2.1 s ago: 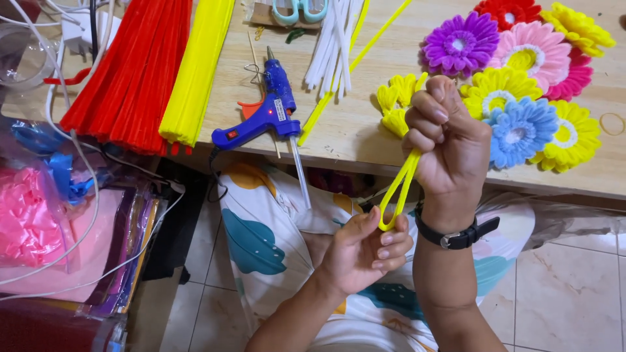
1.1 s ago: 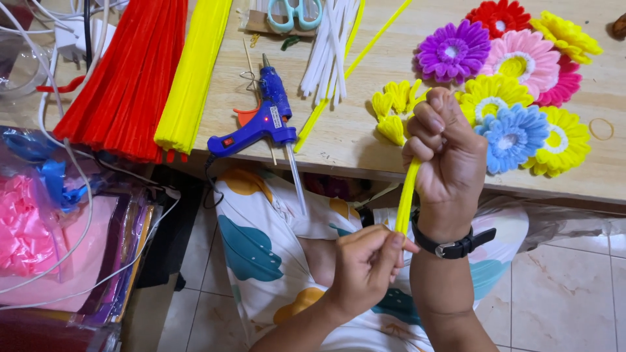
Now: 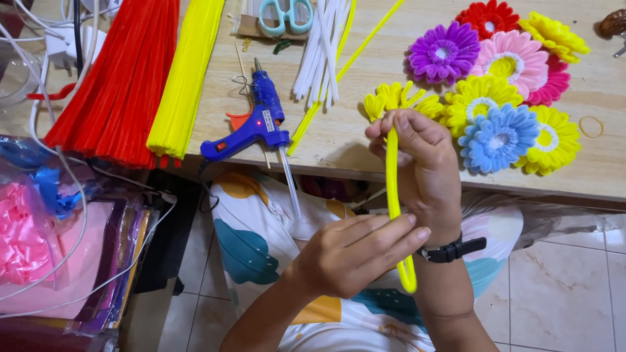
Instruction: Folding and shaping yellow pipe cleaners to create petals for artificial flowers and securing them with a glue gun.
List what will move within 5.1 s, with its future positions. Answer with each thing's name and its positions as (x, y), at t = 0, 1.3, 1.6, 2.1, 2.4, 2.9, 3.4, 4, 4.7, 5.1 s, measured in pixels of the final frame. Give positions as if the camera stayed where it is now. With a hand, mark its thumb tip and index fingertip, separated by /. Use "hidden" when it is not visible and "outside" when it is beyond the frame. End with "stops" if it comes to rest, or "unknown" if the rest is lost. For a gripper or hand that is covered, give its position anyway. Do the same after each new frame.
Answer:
yellow pipe cleaner petal: (394, 207) (378, 193) (378, 195) (375, 202) (378, 209) (388, 219) (388, 212) (389, 187) (390, 172) (392, 176)
left hand: (400, 250)/(423, 232) (380, 205)/(363, 219) (383, 203)/(364, 221) (381, 215)/(362, 238) (380, 219)/(367, 239) (387, 229)/(375, 250) (388, 223)/(376, 245) (370, 213)/(369, 200) (385, 195)/(372, 167) (382, 190)/(374, 171)
right hand: (394, 118)/(387, 129) (386, 185)/(379, 182) (384, 193)/(379, 185) (378, 201)/(380, 185) (389, 206)/(381, 195) (394, 227)/(391, 209) (395, 212)/(394, 208) (413, 157)/(409, 156) (416, 150)/(416, 144) (414, 153)/(416, 146)

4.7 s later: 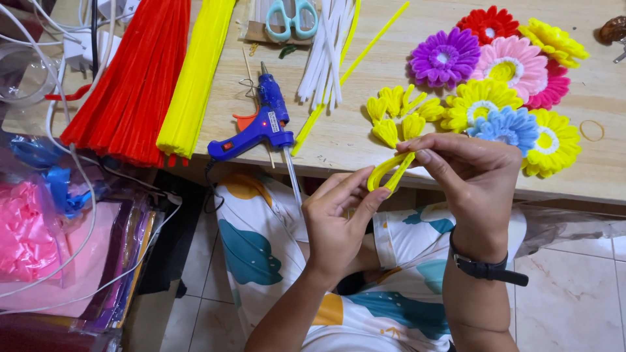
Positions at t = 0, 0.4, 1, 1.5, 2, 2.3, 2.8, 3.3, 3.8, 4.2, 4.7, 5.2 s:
yellow pipe cleaner petal: (390, 171) (392, 175) (399, 175) (404, 169) (386, 169) (386, 166) (387, 177) (393, 172) (398, 171) (396, 176) (385, 197) (380, 186)
left hand: (385, 194)/(373, 167) (383, 189)/(374, 170) (384, 191)/(378, 190) (411, 205)/(394, 172) (388, 191)/(385, 173) (381, 187)/(388, 184) (379, 182)/(386, 159) (390, 185)/(401, 180) (395, 180)/(404, 190) (383, 200)/(380, 183) (363, 217)/(392, 192) (379, 169)/(379, 191)
right hand: (416, 150)/(416, 144) (414, 152)/(416, 146) (418, 142)/(421, 138) (435, 137)/(435, 135) (413, 139)/(414, 135) (411, 136)/(412, 132) (405, 146)/(406, 143) (412, 165)/(407, 161) (400, 162)/(404, 158) (413, 145)/(410, 143) (397, 169)/(394, 167) (382, 177)/(386, 167)

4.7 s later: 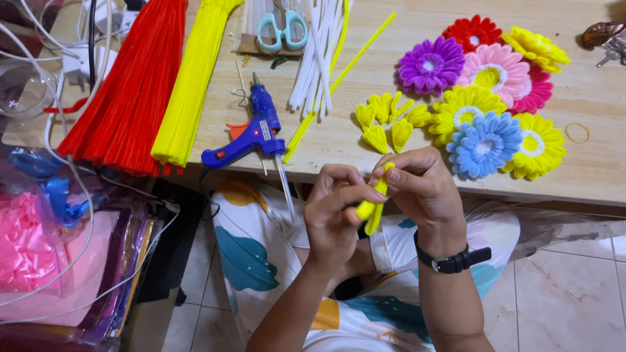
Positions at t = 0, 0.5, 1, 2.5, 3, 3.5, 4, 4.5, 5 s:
yellow pipe cleaner petal: (375, 202) (369, 191) (371, 184) (374, 189) (372, 196) (370, 180) (368, 180) (384, 164) (377, 167)
left hand: (350, 222)/(380, 197) (367, 175)/(368, 197) (374, 157)/(372, 187) (369, 179)/(378, 166) (364, 185)/(378, 169) (370, 189)/(367, 166) (373, 183)/(374, 188) (379, 179)/(377, 131) (372, 175)/(382, 105)
right hand: (388, 175)/(385, 173) (371, 183)/(375, 173) (375, 169)/(377, 158) (387, 171)/(385, 164) (390, 177)/(391, 173) (394, 184)/(396, 190) (383, 205)/(374, 198) (381, 194)/(372, 206) (381, 195)/(384, 221)

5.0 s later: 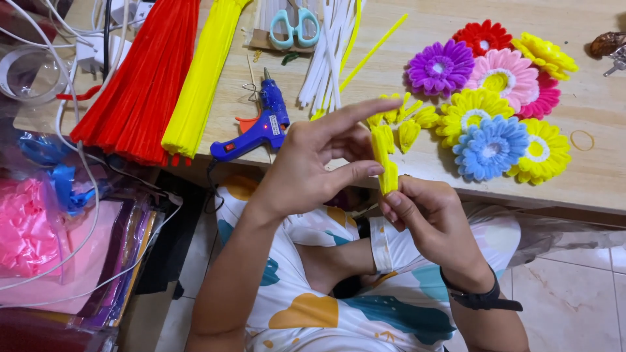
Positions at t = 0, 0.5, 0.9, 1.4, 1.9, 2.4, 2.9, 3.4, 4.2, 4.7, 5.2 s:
yellow pipe cleaner petal: (385, 165) (378, 152) (383, 155) (386, 159) (385, 154) (387, 145) (391, 158) (386, 175) (380, 176) (375, 179) (373, 184)
left hand: (380, 173)/(394, 104) (362, 137)/(360, 159) (376, 142)/(374, 167) (372, 151)/(384, 156) (373, 161)/(380, 148) (378, 156)/(384, 143) (385, 174)/(385, 155) (381, 191)/(389, 162) (379, 194)/(381, 178) (371, 204)/(376, 172) (373, 206)/(375, 185)
right hand: (388, 194)/(389, 219) (388, 162)/(385, 178) (393, 171)/(392, 188) (386, 181)/(380, 195) (383, 168)/(376, 191) (382, 166)/(376, 187) (389, 179)/(383, 195) (385, 192)/(384, 213) (378, 207)/(363, 207) (374, 197)/(368, 207) (369, 204)/(368, 216)

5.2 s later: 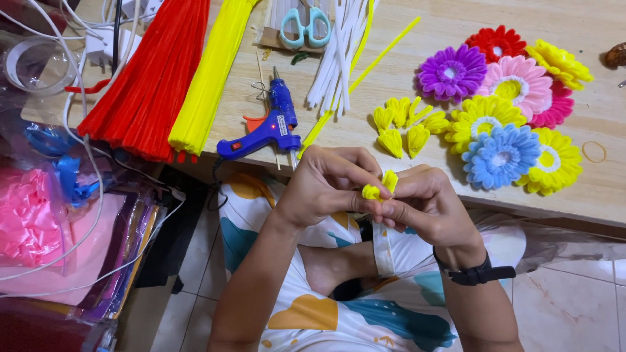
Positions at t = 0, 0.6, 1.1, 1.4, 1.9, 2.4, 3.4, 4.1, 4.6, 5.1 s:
yellow pipe cleaner petal: (380, 188) (385, 176) (390, 175) (380, 175) (382, 181) (386, 182) (385, 178) (377, 119) (379, 113) (385, 114)
blue hot glue gun: (276, 125) (276, 125) (276, 125) (276, 125) (276, 125) (276, 125) (276, 125) (279, 124) (261, 149) (334, 187)
left hand: (380, 210)/(382, 189) (381, 193)/(375, 179) (384, 185)/(380, 175) (380, 182)/(376, 176) (383, 185)/(378, 187) (391, 186)/(383, 188) (389, 180)/(388, 181) (265, 152)/(263, 120) (283, 142)/(261, 132) (358, 193)/(327, 184)
right hand: (375, 208)/(374, 220) (379, 190)/(376, 208) (382, 193)/(377, 196) (372, 196)/(371, 203) (389, 179)/(390, 174) (393, 179)/(392, 177) (383, 178)/(381, 164) (378, 106)/(378, 98) (384, 96)/(379, 96) (392, 97)/(385, 98)

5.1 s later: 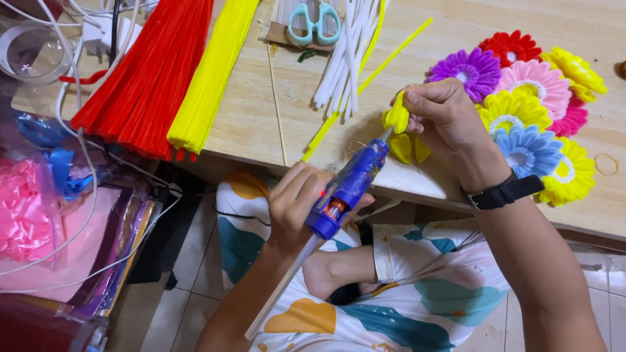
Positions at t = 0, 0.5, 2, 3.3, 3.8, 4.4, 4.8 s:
yellow pipe cleaner petal: (396, 115) (396, 117) (393, 118) (393, 122) (393, 123) (395, 121) (382, 158)
blue hot glue gun: (345, 191) (349, 187) (345, 187) (321, 182) (265, 135) (266, 119) (263, 122)
left hand: (370, 197)/(338, 186) (375, 195)/(339, 186) (368, 193)/(333, 189) (351, 182)/(319, 182) (257, 161)/(246, 127) (259, 143)/(252, 103) (397, 185)/(377, 144)
right hand: (405, 98)/(398, 98) (403, 99)/(396, 100) (400, 102)/(393, 99) (400, 106)/(393, 110) (402, 106)/(398, 107) (403, 106)/(398, 102) (389, 139)/(388, 143)

